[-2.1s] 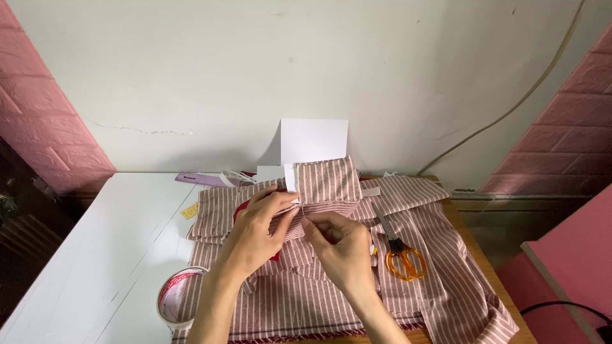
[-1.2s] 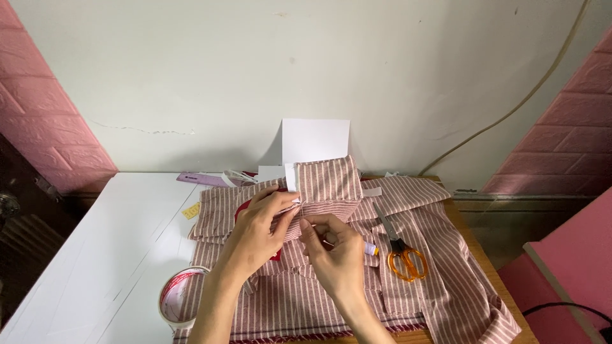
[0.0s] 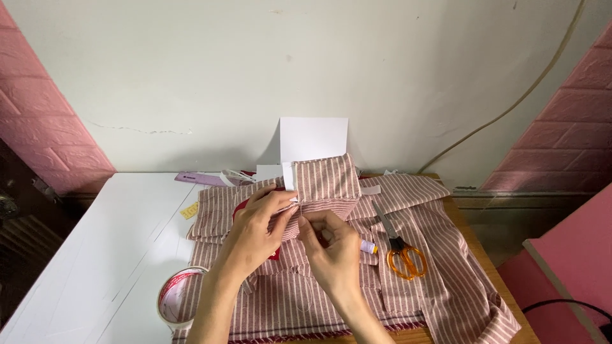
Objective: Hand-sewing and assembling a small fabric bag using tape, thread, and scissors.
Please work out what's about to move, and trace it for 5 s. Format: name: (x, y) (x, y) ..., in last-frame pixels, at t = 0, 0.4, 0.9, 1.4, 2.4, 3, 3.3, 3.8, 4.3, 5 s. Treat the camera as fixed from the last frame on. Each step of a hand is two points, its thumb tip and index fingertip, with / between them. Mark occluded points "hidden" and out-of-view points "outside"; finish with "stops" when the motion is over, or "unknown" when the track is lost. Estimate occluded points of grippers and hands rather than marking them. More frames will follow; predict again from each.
sewing needle with white thread: (301, 210) (301, 209) (301, 209) (300, 209) (299, 217) (335, 200) (340, 233) (348, 286) hidden hidden
right hand: (301, 225)/(298, 225) (300, 222)/(298, 219) (299, 220)/(299, 216) (297, 218)/(297, 216) (295, 233)/(293, 239) (346, 209)/(339, 212) (324, 252)/(324, 221) (356, 308)/(353, 302) outside/(330, 343) (358, 137)/(352, 119)

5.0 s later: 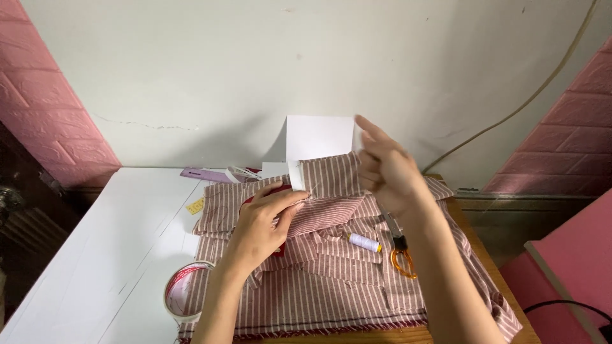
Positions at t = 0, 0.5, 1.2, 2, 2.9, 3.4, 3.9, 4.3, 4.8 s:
sewing needle with white thread: hidden hidden hidden hidden hidden hidden hidden (310, 202) (343, 239)
left hand: (295, 207)/(306, 202) (293, 208)/(304, 192) (298, 212)/(307, 194) (293, 205)/(305, 195) (295, 211)/(303, 191) (297, 211)/(308, 192) (298, 214)/(306, 190) (293, 213)/(308, 196) (283, 211)/(298, 185)
right hand: (368, 137)/(361, 119) (391, 342)/(368, 333) (348, 160)/(339, 97) (380, 303)/(374, 286) (402, 225)/(407, 234) unknown

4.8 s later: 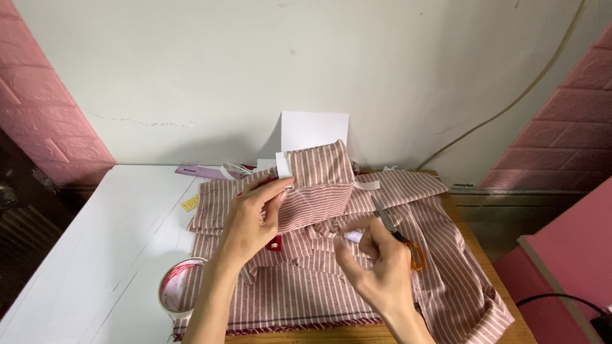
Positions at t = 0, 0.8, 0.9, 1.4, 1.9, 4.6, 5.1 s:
red-and-white striped fabric bag: (298, 188) (304, 187) (299, 183) (305, 191) (304, 189) (279, 172) (297, 180)
sewing needle with white thread: (337, 232) (306, 201) (302, 214) hidden hidden hidden (388, 243)
left hand: (278, 206)/(292, 180) (282, 205)/(298, 182) (276, 205)/(290, 177) (286, 206)/(299, 181) (288, 205)/(299, 181) (255, 182)/(259, 163) (280, 191)/(280, 162)
right hand: (342, 247)/(342, 246) (303, 207)/(304, 206) (303, 221)/(304, 218) (331, 303)/(324, 294) (309, 217)/(319, 206) unknown

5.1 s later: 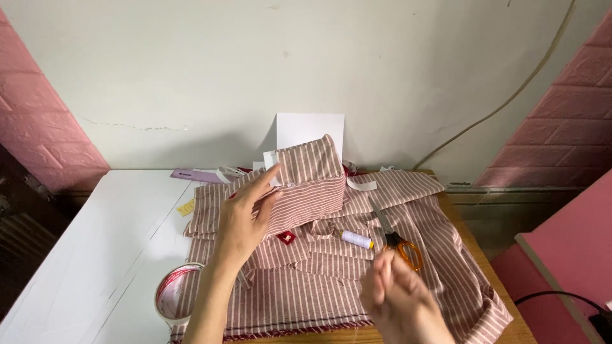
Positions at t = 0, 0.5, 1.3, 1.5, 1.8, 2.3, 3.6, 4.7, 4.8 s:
sewing needle with white thread: (384, 248) (447, 134) (440, 82) (459, 67) (368, 112) (411, 178) (298, 176) (263, 181) (265, 178)
left hand: (275, 197)/(274, 168) (291, 196)/(293, 191) (288, 229)/(281, 230) (270, 241)/(264, 236) (341, 204)/(337, 169) (260, 256)/(264, 258) (227, 119)/(224, 122) (63, 114)/(69, 124) (76, 109)/(81, 121)
right hand: (378, 274)/(381, 276) (446, 138)/(441, 129) (439, 84)/(430, 88) (450, 72)/(446, 80) (373, 115)/(371, 109) (525, 112)/(538, 103) (334, 196)/(329, 208) (390, 169)/(386, 170) (390, 163)/(385, 164)

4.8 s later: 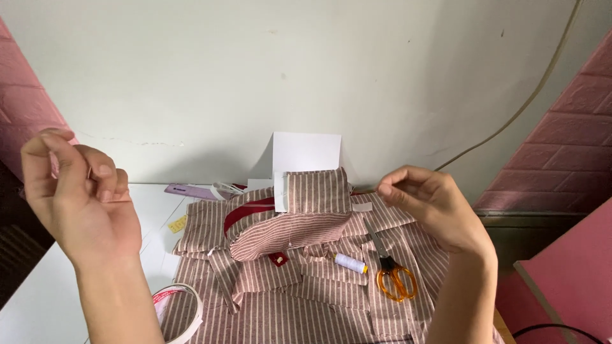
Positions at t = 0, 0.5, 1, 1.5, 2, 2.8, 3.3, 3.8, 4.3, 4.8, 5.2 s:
sewing needle with white thread: (253, 205) (250, 196) (179, 217) (193, 208) (221, 193) (287, 195) (284, 192) (285, 189) (279, 185) (276, 205) (286, 207)
left hand: (62, 133)/(66, 146) (38, 144)/(42, 144) (153, 153)/(189, 138) (183, 145)/(210, 147) (190, 148)/(155, 93) (286, 172)/(308, 167) (253, 174)/(245, 171) (249, 166)/(246, 172) (242, 164)/(234, 166) (221, 158)/(213, 163) (220, 157)/(212, 162)
right hand: (383, 191)/(379, 193) (392, 195)/(394, 212) (454, 141)/(454, 135) (283, 263)/(273, 249) (270, 237)/(257, 205) (291, 202)/(286, 193) (313, 196)/(304, 197) (328, 181)/(326, 197) (333, 185)/(328, 190) (320, 235)/(313, 232) (366, 196)/(364, 204)

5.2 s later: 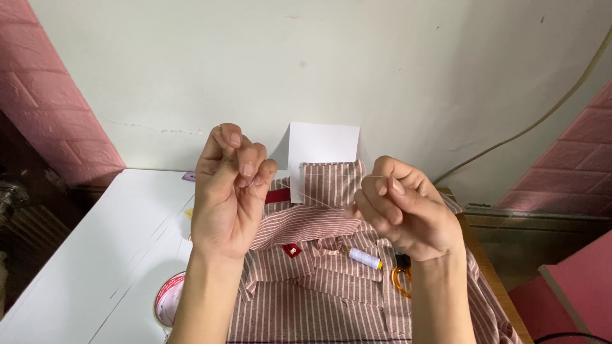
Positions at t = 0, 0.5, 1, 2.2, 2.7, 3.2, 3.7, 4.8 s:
sewing needle with white thread: (306, 196) (310, 194) (319, 181) (303, 195) (303, 188) (299, 172) (300, 158) (367, 168)
left hand: (240, 143)/(232, 148) (245, 145)/(234, 150) (260, 155)/(241, 151) (276, 164)/(272, 150) (275, 156)/(282, 156) (254, 146)/(255, 148) (170, 129)/(175, 131) (362, 202)/(323, 115)
right hand: (390, 188)/(388, 197) (420, 176)/(409, 171) (388, 190)/(386, 187) (340, 223)/(340, 200) (313, 234)/(314, 199) (356, 186)/(353, 176) (413, 176)/(413, 171) (372, 176)/(369, 171)

